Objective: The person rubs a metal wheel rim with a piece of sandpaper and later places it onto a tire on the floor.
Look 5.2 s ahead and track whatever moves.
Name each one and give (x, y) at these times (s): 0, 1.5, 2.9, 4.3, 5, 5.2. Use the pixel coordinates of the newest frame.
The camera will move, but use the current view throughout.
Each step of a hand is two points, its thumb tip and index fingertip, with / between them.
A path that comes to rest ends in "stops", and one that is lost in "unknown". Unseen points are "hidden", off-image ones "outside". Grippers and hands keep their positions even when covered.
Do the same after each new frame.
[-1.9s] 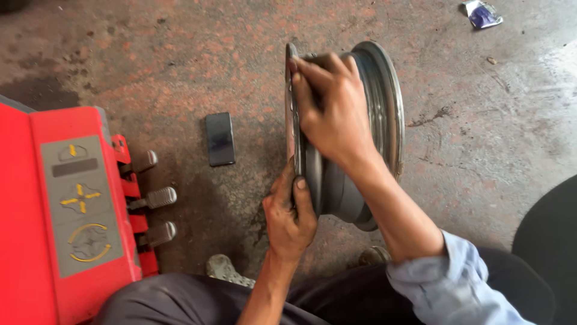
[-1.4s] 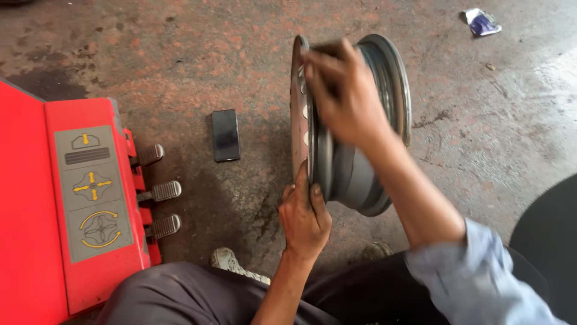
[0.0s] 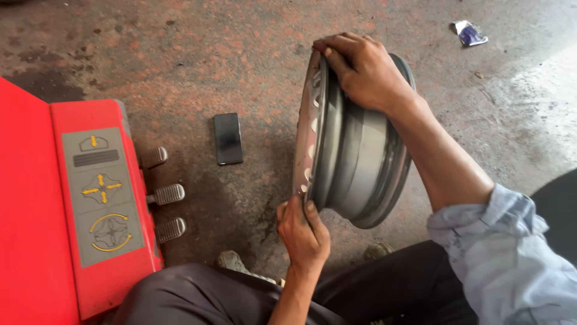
metal wheel rim: (353, 137) (353, 138) (355, 149) (351, 138) (349, 151) (349, 142)
piece of sandpaper: (325, 51) (318, 138) (323, 95) (307, 115) (312, 91) (310, 130)
left hand: (310, 198)/(313, 188) (311, 190)/(320, 182) (316, 189)/(316, 179) (307, 169)/(322, 185) (314, 180)/(304, 165) (317, 180)/(304, 155)
right hand: (328, 49)/(319, 41) (328, 134)/(320, 115) (329, 103)/(317, 92) (316, 135)/(304, 119) (326, 107)/(311, 96) (323, 143)/(305, 127)

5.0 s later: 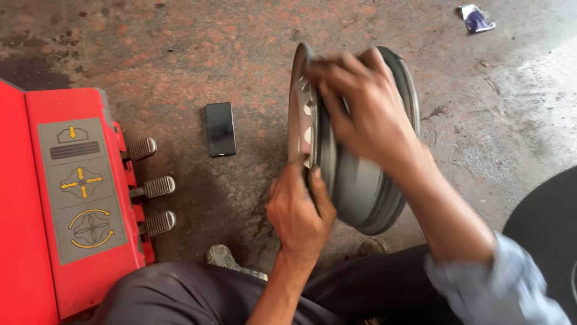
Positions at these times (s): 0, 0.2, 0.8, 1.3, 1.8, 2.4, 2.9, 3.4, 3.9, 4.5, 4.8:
metal wheel rim: (354, 138) (355, 130) (355, 123) (350, 86) (351, 120) (346, 116) (346, 122) (339, 119) (338, 125) (350, 132) (342, 123)
piece of sandpaper: (316, 72) (312, 116) (310, 96) (308, 19) (304, 61) (301, 71) (305, 81) (288, 46) (299, 136) (316, 54) (320, 123)
left hand: (316, 170)/(307, 153) (319, 170)/(306, 142) (315, 163)/(311, 152) (311, 164)/(308, 166) (310, 153)/(312, 158) (311, 179)/(314, 186) (309, 190)/(313, 197) (323, 197)/(324, 200) (297, 186)/(314, 171) (302, 187)/(312, 206) (295, 195)/(309, 208)
right hand: (331, 90)/(314, 78) (326, 130)/(307, 112) (321, 109)/(305, 93) (314, 29)/(304, 12) (314, 81)/(305, 59) (302, 84)/(297, 65) (308, 96)/(301, 83) (296, 53)/(286, 42) (306, 155)/(298, 126) (303, 39)/(304, 52) (307, 110)/(306, 104)

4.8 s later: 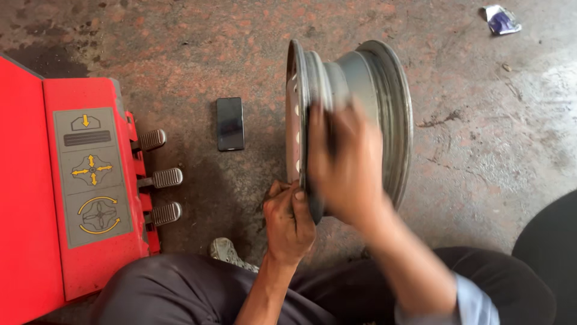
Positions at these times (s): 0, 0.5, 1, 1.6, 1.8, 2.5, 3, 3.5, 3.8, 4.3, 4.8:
metal wheel rim: (349, 128) (359, 130) (293, 108) (278, 97) (248, 98) (222, 107) (230, 90) (250, 97) (263, 101) (367, 57) (412, 42)
piece of sandpaper: (328, 126) (434, 214) hidden hidden hidden (507, 40) (550, 178) (446, 188) (348, 176) (519, 114) (523, 145)
black rubber tire: (552, 253) (552, 253) outside outside outside (471, 67) (449, 93) (447, 80) (466, 124) stops
left hand: (300, 195)/(313, 208) (321, 158)/(315, 170) (358, 63)/(322, 6) (294, 32)/(296, 11) (246, 38)/(237, 38) (160, 101)/(147, 91) (170, 100)/(159, 86) unknown
right hand: (316, 114)/(315, 108) (448, 229)/(435, 226) outside outside outside (512, 67)/(526, 40) (532, 186)/(544, 182) (452, 184)/(440, 180) (350, 167)/(333, 162) (504, 107)/(478, 110) (531, 130)/(504, 124)

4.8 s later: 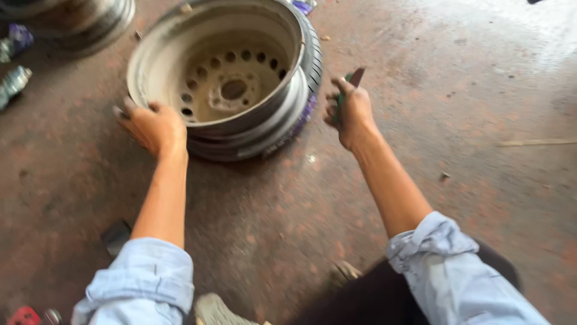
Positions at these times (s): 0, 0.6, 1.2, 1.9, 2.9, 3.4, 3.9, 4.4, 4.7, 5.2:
metal wheel rim: (219, 77) (218, 88) (221, 96) (211, 104) (213, 109) (208, 106) (216, 109) (211, 112) (211, 119) (218, 115)
piece of sandpaper: (352, 86) (347, 146) (299, 159) (289, 158) (301, 126) (289, 161) (307, 119) (301, 137) (305, 144) (314, 126)
left hand: (152, 100)/(136, 94) (253, 106)/(228, 115) (273, 117)/(249, 127) (277, 132)/(249, 146) (277, 140)/(251, 152) (246, 159)/(213, 163) (264, 148)/(230, 161) (242, 168)/(212, 163) (255, 162)/(216, 170) (281, 147)/(245, 164)
right hand: (343, 74)/(330, 81) (354, 132)/(352, 134) (304, 143)/(304, 143) (283, 139)/(289, 145) (292, 120)/(296, 119) (290, 130)/(301, 133) (295, 118)/(302, 124) (289, 125)/(297, 130) (296, 135)/(301, 139) (298, 125)/(305, 131)

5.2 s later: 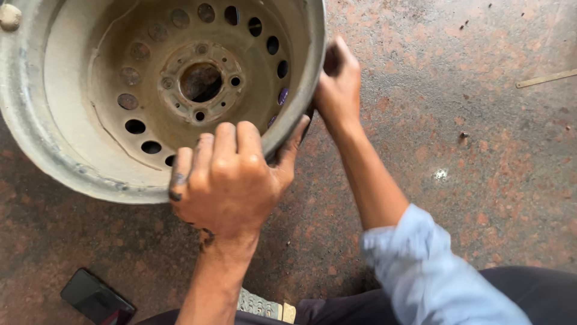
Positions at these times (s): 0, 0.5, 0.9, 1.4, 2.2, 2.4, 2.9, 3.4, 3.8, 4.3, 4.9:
metal wheel rim: (171, 79) (174, 78) (166, 73) (172, 73) (158, 80) (169, 77) (179, 87) (183, 88) (184, 90) (179, 75) (170, 87)
piece of sandpaper: (330, 63) (319, 121) (311, 132) (317, 63) (325, 71) (325, 116) (323, 128) (331, 86) (329, 78) (317, 139) (330, 72)
left hand: (297, 121)/(240, 157) (294, 120)/(243, 155) (288, 120)/(238, 153) (284, 128)/(238, 159) (262, 157)/(212, 171) (272, 148)/(224, 163) (267, 162)/(232, 180) (270, 156)/(235, 174) (269, 158)/(236, 175) (218, 176)/(160, 174) (272, 155)/(219, 182)
right hand: (304, 64)/(314, 73) (306, 101)/(315, 99) (300, 102)/(309, 110) (297, 63)/(305, 61) (312, 65)/(318, 69) (311, 97)/(325, 94) (310, 96)/(324, 96) (314, 87)/(321, 97) (311, 82)/(323, 91) (312, 116)/(320, 124) (312, 72)/(325, 74)

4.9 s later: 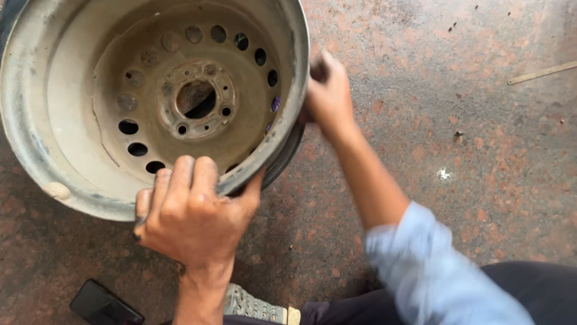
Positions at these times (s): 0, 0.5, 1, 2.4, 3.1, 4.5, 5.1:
metal wheel rim: (160, 95) (168, 81) (177, 84) (156, 69) (146, 83) (160, 98) (148, 89)
piece of sandpaper: (317, 72) (320, 98) (310, 157) (304, 50) (301, 54) (297, 150) (301, 56)
left hand: (263, 156)/(212, 184) (264, 153)/(212, 182) (260, 157)/(219, 175) (245, 144)/(202, 168) (230, 175)/(196, 174) (255, 154)/(214, 182) (247, 151)/(199, 172)
right hand: (300, 74)/(313, 75) (303, 88)/(314, 84) (296, 129)/(303, 130) (289, 58)/(294, 58) (285, 50)/(290, 54) (286, 125)/(300, 124) (285, 54)/(295, 46)

